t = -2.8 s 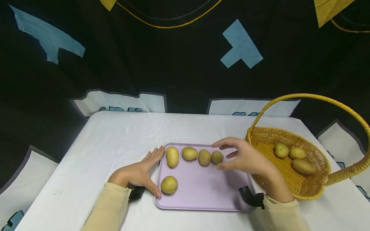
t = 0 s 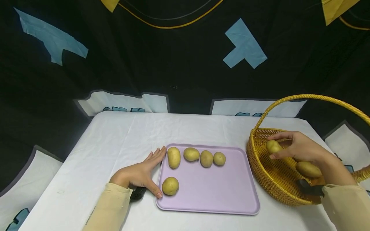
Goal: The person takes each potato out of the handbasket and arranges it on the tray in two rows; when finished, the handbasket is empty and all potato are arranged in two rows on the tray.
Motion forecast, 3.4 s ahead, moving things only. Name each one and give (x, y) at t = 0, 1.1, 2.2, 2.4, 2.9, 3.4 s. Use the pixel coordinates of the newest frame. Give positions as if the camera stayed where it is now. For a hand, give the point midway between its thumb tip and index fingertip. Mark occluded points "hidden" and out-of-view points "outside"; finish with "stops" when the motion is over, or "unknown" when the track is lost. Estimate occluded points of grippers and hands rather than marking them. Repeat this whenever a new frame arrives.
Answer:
round yellow potato: (274, 148) (218, 167) (192, 184) stops
right hand: (262, 146) (208, 170) (186, 185) (187, 184) (200, 173) (208, 167)

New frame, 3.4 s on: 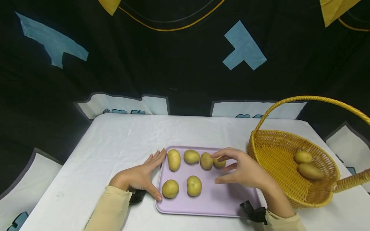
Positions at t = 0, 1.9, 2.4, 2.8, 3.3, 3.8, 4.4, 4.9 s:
small yellow potato: (303, 157) hidden hidden hidden (288, 157) (288, 155) (279, 151) (256, 160)
right hand: (208, 169) (286, 152) unknown

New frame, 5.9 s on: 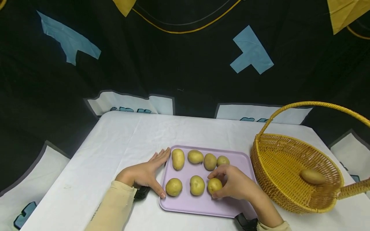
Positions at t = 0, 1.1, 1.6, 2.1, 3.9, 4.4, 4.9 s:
right hand: (207, 188) (206, 187) (218, 176) (230, 169) unknown

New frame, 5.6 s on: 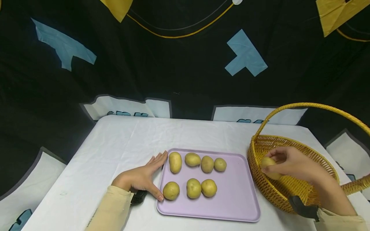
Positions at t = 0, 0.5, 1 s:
oblong yellow potato: (271, 168) (240, 178) (231, 185)
right hand: (259, 164) (230, 174) (221, 182)

